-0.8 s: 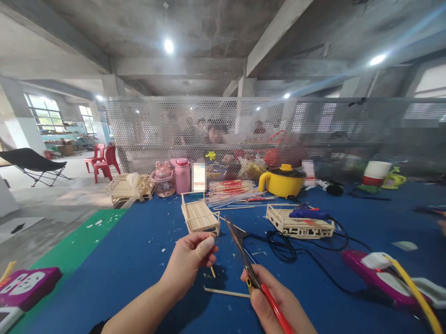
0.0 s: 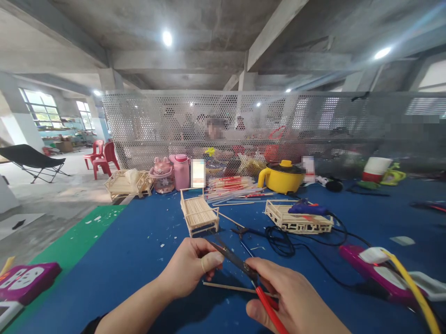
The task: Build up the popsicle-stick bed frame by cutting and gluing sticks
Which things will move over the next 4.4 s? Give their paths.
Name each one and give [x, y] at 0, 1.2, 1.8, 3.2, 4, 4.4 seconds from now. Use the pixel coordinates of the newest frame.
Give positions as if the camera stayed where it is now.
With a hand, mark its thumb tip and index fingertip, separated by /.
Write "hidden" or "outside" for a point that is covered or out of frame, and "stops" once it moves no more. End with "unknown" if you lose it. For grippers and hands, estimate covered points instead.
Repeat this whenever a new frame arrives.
scissors with red and yellow handles: [254, 278] [276, 266] [274, 268] [249, 274] [262, 267] [292, 272]
short cut wooden stick: hidden hidden [207, 248] [211, 243] [208, 234] [205, 247]
left hand: [227, 255]/[221, 264] [201, 252]/[206, 256] [203, 245]/[205, 250] [226, 251]/[225, 255] [212, 236]/[213, 231] [198, 252]/[204, 252]
right hand: [245, 305]/[245, 284] [266, 269]/[263, 258] [265, 272]/[261, 261] [243, 292]/[240, 274] [250, 273]/[250, 265] [284, 284]/[283, 270]

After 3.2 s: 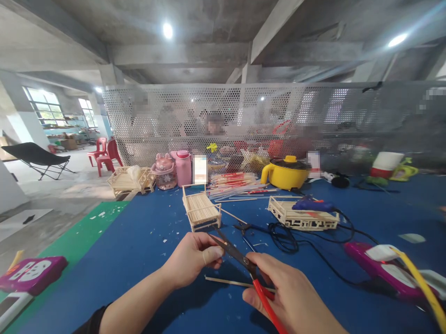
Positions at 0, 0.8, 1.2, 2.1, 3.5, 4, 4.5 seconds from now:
scissors with red and yellow handles: [252, 271] [265, 265] [297, 270] [328, 274] [325, 268] [316, 262] [307, 257]
short cut wooden stick: [213, 239] [210, 230] [207, 243] hidden hidden hidden hidden
left hand: [229, 248]/[228, 251] [215, 232]/[216, 228] [201, 248]/[206, 247] [211, 247]/[208, 254] [195, 224]/[197, 223] [195, 223]/[197, 222] [197, 218]/[200, 223]
right hand: [246, 288]/[243, 271] [253, 270]/[253, 262] [288, 281]/[287, 267] [332, 278]/[329, 278] unknown

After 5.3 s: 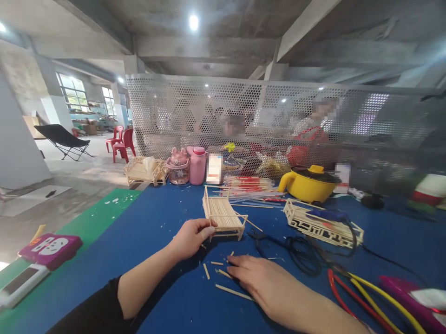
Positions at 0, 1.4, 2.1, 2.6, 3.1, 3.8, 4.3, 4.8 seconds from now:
thin wooden rail stick: hidden hidden hidden hidden hidden [204, 248] [235, 203] [217, 215]
right hand: [241, 278]/[222, 270] [218, 225]/[213, 228] [221, 224]/[219, 224] [219, 220]/[216, 225] [219, 221]/[216, 226] [202, 273]/[204, 270] [237, 209]/[231, 204] [216, 217]/[215, 221]

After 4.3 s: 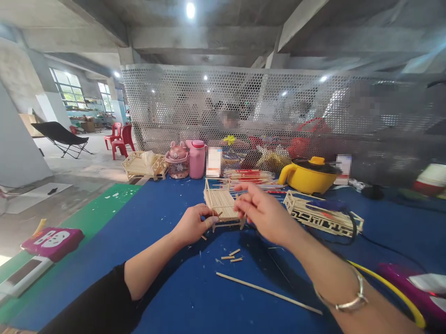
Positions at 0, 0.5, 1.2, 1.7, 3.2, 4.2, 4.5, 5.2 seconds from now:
thin wooden rail stick: [235, 193] [218, 206] [218, 207] [218, 207] [218, 207] [223, 206] stops
left hand: [217, 217]/[220, 220] [216, 217]/[219, 220] [216, 216]/[218, 219] [216, 216]/[216, 219] [216, 216]/[217, 220] [217, 216]/[216, 218] [216, 214]/[217, 208] [220, 223]/[222, 213]
right hand: [237, 199]/[231, 194] [216, 208]/[215, 211] [216, 205]/[215, 211] [214, 200]/[214, 206] [223, 203]/[217, 203] [218, 209]/[217, 213] [219, 212]/[217, 213] [225, 215]/[221, 216]

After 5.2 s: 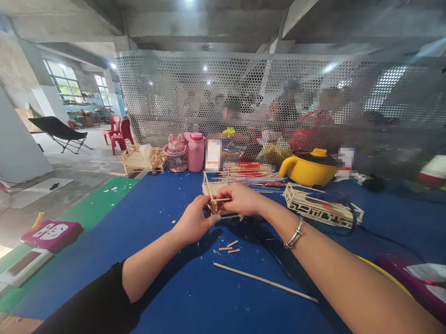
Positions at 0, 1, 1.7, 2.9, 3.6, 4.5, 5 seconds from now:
short cut wooden stick: [213, 208] [215, 204] [214, 208] [215, 241] stops
short cut wooden stick: hidden hidden [234, 250] [232, 245] [223, 231] [215, 212] [214, 205]
left hand: [217, 216]/[220, 206] [216, 205]/[217, 209] [216, 215]/[218, 210] [214, 233]/[213, 240] [208, 211]/[207, 206] [216, 206]/[217, 213] [217, 209]/[217, 212]
right hand: [223, 208]/[219, 209] [268, 232]/[274, 237] [243, 211]/[242, 198] [234, 246]/[235, 250] [227, 232]/[222, 234] [220, 220]/[219, 224] [221, 209]/[217, 213]

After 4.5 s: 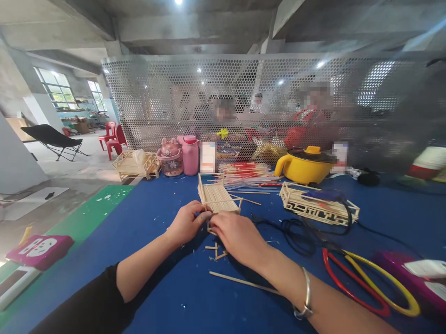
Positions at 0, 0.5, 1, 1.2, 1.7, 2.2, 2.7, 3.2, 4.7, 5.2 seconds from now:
thin wooden rail stick: hidden hidden hidden hidden hidden hidden hidden hidden [221, 216] [230, 201]
right hand: [215, 225]/[214, 230] [216, 215]/[212, 218] [214, 210]/[211, 213] [213, 210]/[211, 214] [214, 210]/[212, 214] [214, 211]/[211, 215] [216, 229]/[219, 235] [219, 235]/[218, 241] [222, 218]/[219, 221] [218, 204]/[216, 199]

